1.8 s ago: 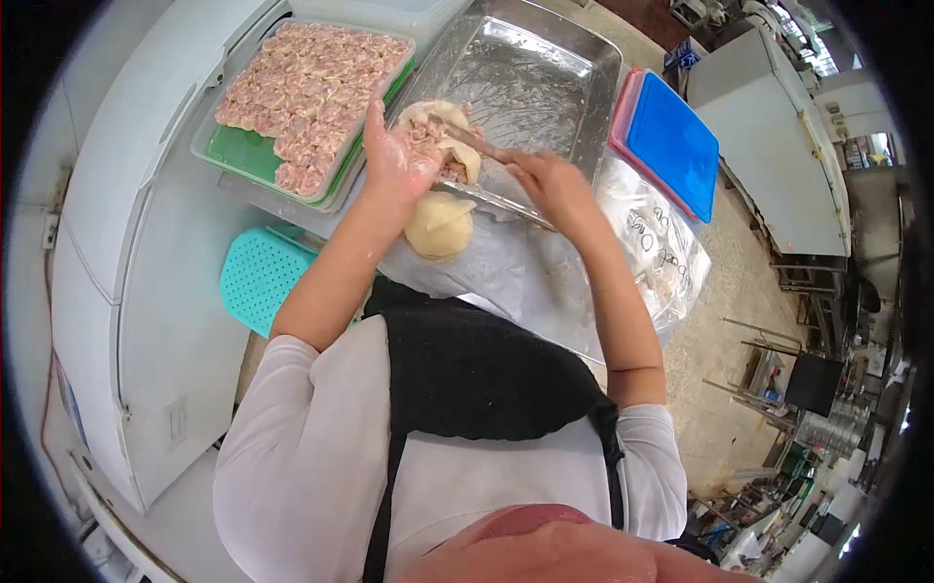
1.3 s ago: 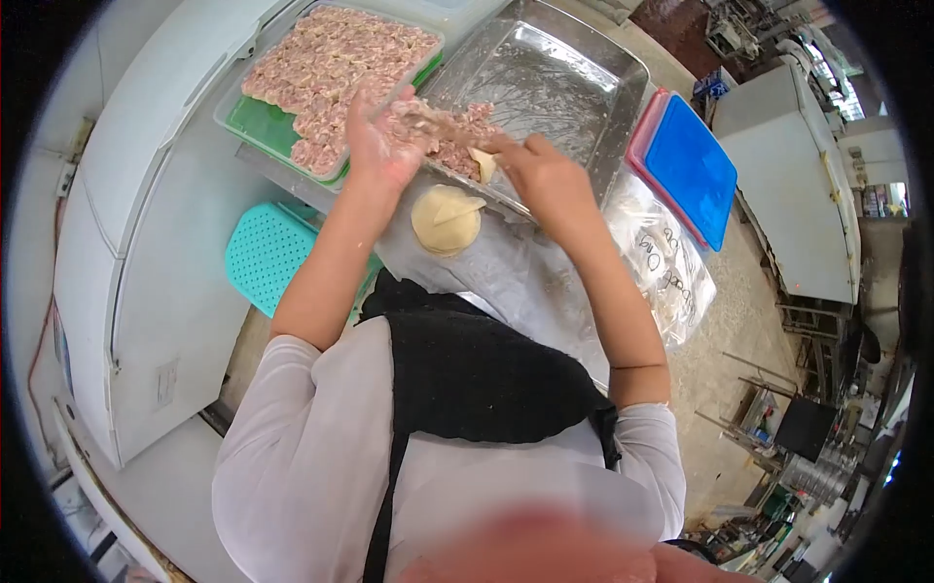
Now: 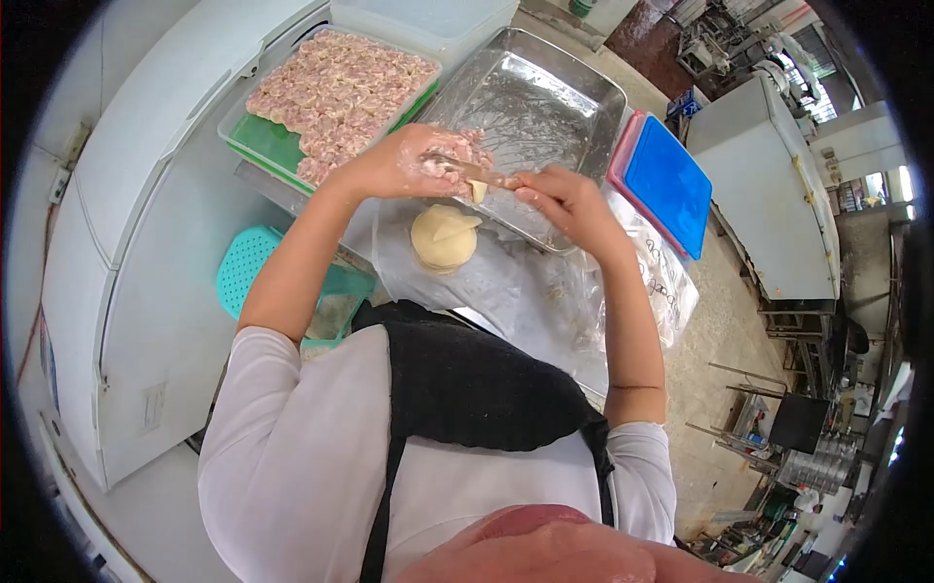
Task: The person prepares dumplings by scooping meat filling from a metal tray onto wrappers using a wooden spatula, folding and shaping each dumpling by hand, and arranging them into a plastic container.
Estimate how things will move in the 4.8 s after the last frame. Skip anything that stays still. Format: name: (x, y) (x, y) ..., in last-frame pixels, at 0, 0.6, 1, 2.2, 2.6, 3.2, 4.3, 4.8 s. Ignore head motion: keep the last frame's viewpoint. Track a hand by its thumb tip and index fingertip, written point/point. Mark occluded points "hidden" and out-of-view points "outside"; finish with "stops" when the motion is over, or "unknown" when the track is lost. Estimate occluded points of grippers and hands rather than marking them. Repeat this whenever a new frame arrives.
wooden spatula: (482, 173) (357, 151) (300, 143) (470, 229) (493, 184) (543, 174) (479, 140) (466, 188)
meat dumpling in round wrapper: (442, 160) (325, 138) (283, 133) (288, 126) (297, 123) hidden hidden hidden
meat dumpling in folded wrapper: (479, 189) (479, 189) (479, 189) (479, 189) (479, 189) (482, 184) (418, 198) (419, 196)
left hand: (458, 187)/(474, 154) (328, 173)/(346, 120) (283, 164)/(296, 122) (277, 148)/(299, 110) (288, 140)/(299, 114) (481, 185)/(489, 175) (424, 201)/(429, 197) (419, 189)/(427, 191)
right hand: (527, 191)/(521, 176) (394, 172)/(399, 156) (331, 167)/(339, 146) (464, 273)/(466, 262) (502, 224)/(493, 233) (569, 189)/(575, 201) (505, 140)/(518, 148) (483, 185)/(493, 200)

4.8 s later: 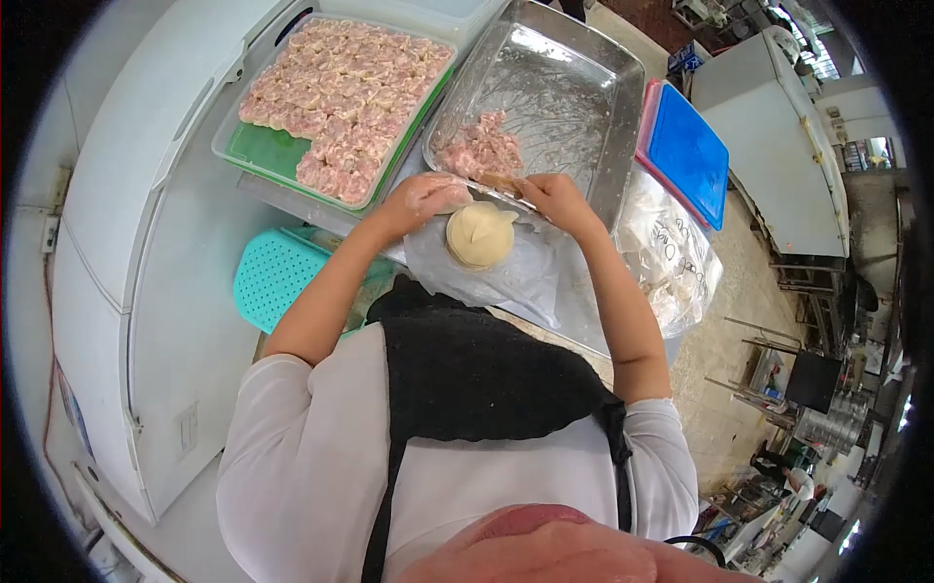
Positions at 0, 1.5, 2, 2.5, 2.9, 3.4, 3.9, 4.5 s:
wooden spatula: (499, 182) (533, 160) (561, 159) (538, 160) (589, 168) (481, 157) (402, 168) (484, 216)
meat dumpling in folded wrapper: (450, 194) (468, 134) (486, 134) (481, 140) (497, 152) (399, 139) (266, 145) (292, 125)
left hand: (454, 190)/(460, 190) (431, 91)/(473, 99) (520, 149)/(511, 83) (505, 156)/(504, 143) (527, 176)/(529, 136) (418, 176)/(417, 141) (266, 180)/(269, 140) (298, 156)/(289, 102)
right hand: (518, 179)/(528, 192) (576, 181)/(574, 169) (599, 190)/(589, 185) (573, 186)/(569, 172) (624, 196)/(607, 182) (529, 179)/(526, 163) (435, 202)/(444, 182) (499, 268)/(500, 258)

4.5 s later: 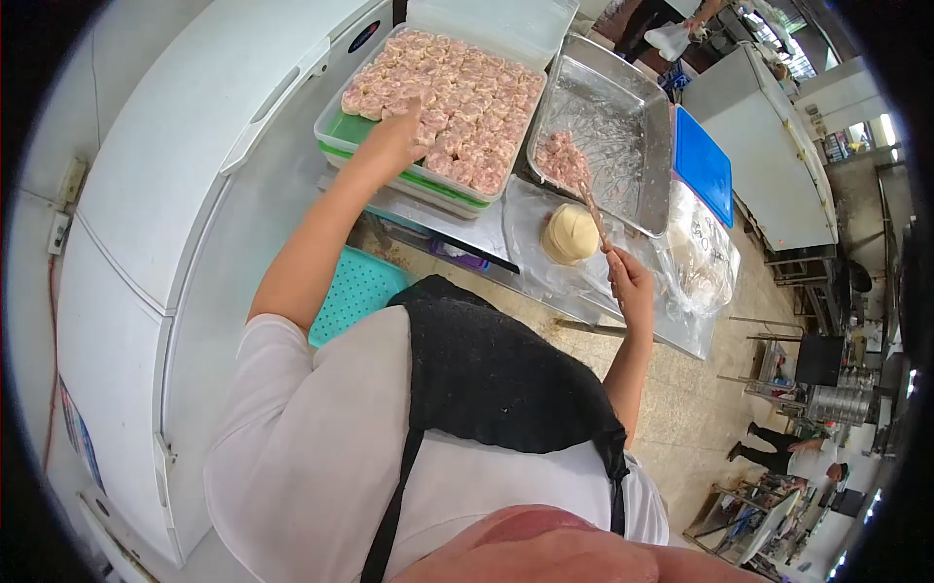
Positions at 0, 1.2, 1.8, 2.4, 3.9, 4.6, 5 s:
wooden spatula: (594, 211) (587, 191) (595, 187) (609, 166) (641, 185) (665, 166) (640, 170)
meat dumpling in round wrapper: (574, 232) (581, 234) (545, 180) (553, 132) (626, 164) (615, 154) (581, 149)
left hand: (426, 148)/(417, 96) (599, 215)/(588, 204) (549, 168)/(543, 162) (564, 122)/(565, 115) (646, 183)/(652, 165) (634, 167)/(638, 123) (604, 176)/(599, 149)
right hand: (611, 252)/(605, 247) (600, 191)/(600, 194) (613, 188)/(611, 191) (627, 174)/(614, 183) (659, 197)/(645, 184) (686, 187)/(676, 179) (665, 190)/(657, 178)

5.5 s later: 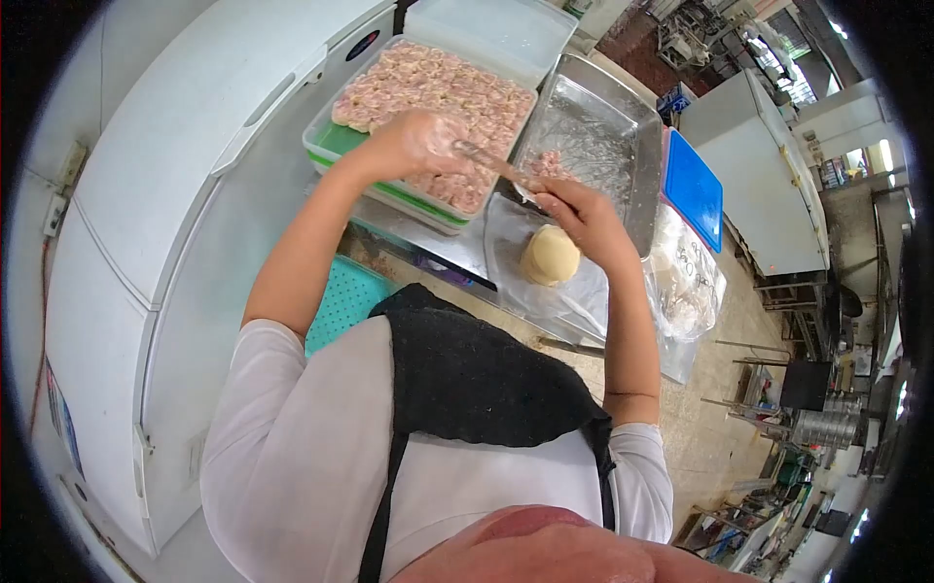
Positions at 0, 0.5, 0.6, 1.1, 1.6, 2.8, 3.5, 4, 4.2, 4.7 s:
wooden spatula: (504, 169) (575, 207) (578, 208) (592, 203) (566, 206) (600, 218) (602, 211) (590, 221) (601, 199) (606, 219)
meat dumpling in round wrapper: (442, 144) (369, 139) (382, 142) hidden hidden hidden hidden hidden hidden hidden
meat dumpling in round wrapper: (553, 254) (553, 254) (553, 254) (553, 254) (553, 254) (557, 249) (571, 244) (539, 226) (560, 206) (560, 195)
left hand: (466, 169)/(457, 138) (377, 151)/(361, 104) (387, 149)/(377, 102) (481, 158)/(477, 131) (578, 260)/(573, 241) (556, 225)/(551, 219) (588, 228)/(588, 217) (536, 209)/(535, 206) (560, 187)/(568, 181) (568, 181)/(570, 181)
right hand: (544, 197)/(539, 182) (588, 241)/(580, 236) (589, 240)/(581, 235) (619, 210)/(624, 221) (580, 208)/(581, 209) (608, 210)/(612, 220) (610, 211)/(593, 224) (609, 224)/(614, 232) (608, 210)/(600, 226) (593, 232)/(595, 245)

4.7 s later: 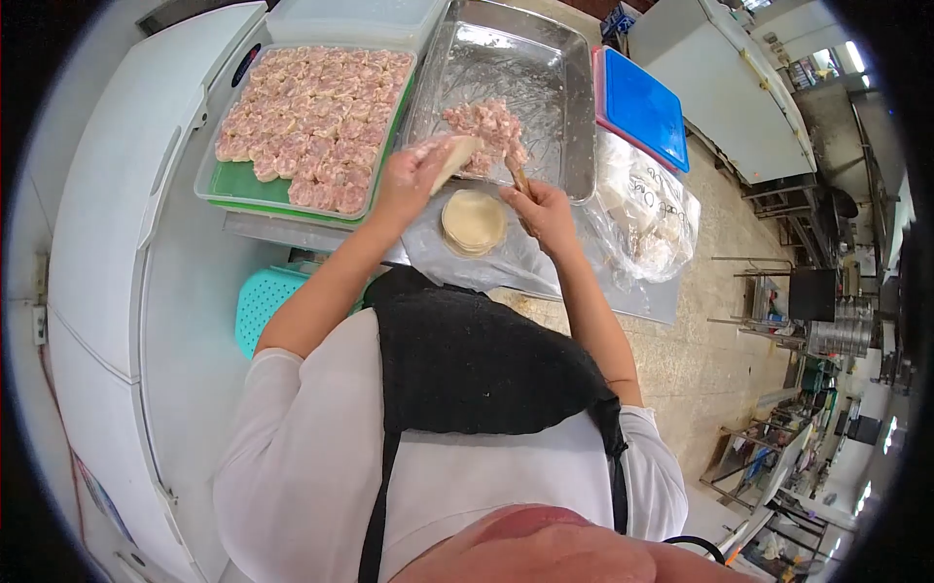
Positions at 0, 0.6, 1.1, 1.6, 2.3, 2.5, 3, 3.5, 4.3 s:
wooden spatula: (517, 171) (557, 179) (524, 156) (549, 128) (537, 133) (520, 148) (523, 157) (384, 164) (496, 184)
meat dumpling in round wrapper: (454, 159) (470, 143) (449, 140) (457, 118) (457, 138) (444, 137) (469, 146) (360, 146) (259, 164)
left hand: (446, 145)/(455, 142) (455, 124)/(468, 116) (420, 101)/(469, 103) (439, 87)/(451, 88) (515, 152)/(502, 139) (494, 151)/(485, 132) (512, 174)/(522, 143) (371, 176)/(361, 139) (252, 177)/(233, 136)
right hand: (503, 189)/(512, 203) (547, 199)/(556, 213) (549, 175)/(546, 163) (576, 146)/(566, 140) (572, 149)/(562, 141) (547, 162)/(543, 158) (566, 169)/(553, 161) (442, 175)/(438, 160) (510, 217)/(500, 214)

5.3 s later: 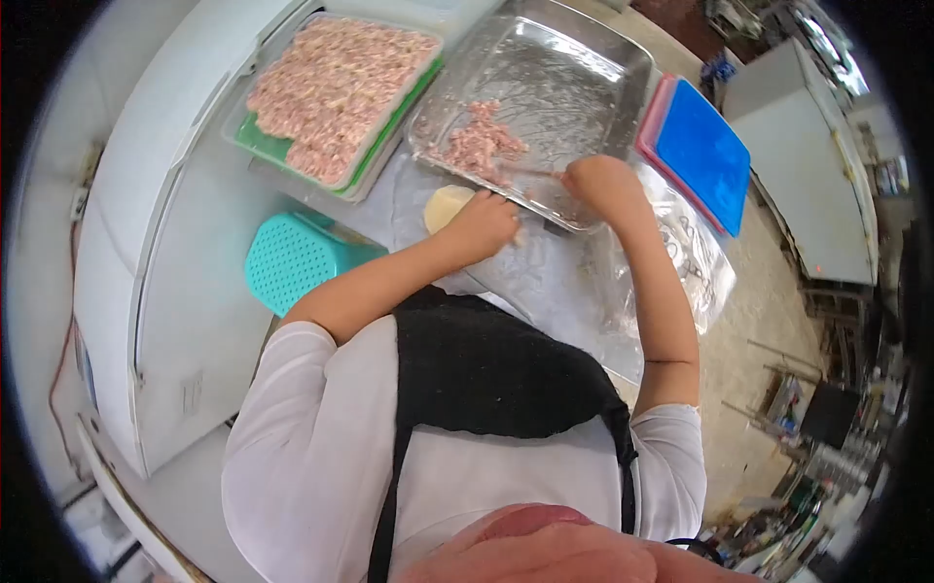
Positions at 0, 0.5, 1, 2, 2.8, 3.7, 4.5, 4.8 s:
wooden spatula: (537, 171) (531, 188) (489, 150) (472, 126) (465, 163) (498, 145) (291, 150) (265, 157)
meat dumpling in round wrapper: (448, 208) (436, 168) (356, 113) (436, 100) (361, 109) (421, 134) (290, 134) (248, 139)
torn wrapper scrap: (514, 230) (423, 153) hidden hidden hidden hidden hidden hidden
left hand: (507, 230)/(504, 222) (423, 173)/(429, 158) (350, 113)/(356, 114) (392, 62)/(452, 67) (383, 127)/(372, 82) (454, 163)/(458, 131) (298, 149)/(303, 104) (264, 157)/(276, 123)
right hand: (574, 176)/(580, 183) (565, 195)/(575, 200) (501, 154)/(513, 164) (515, 159)/(516, 138) (492, 166)/(499, 170) (541, 170)/(540, 151) (327, 168)/(330, 147) (285, 181)/(292, 163)

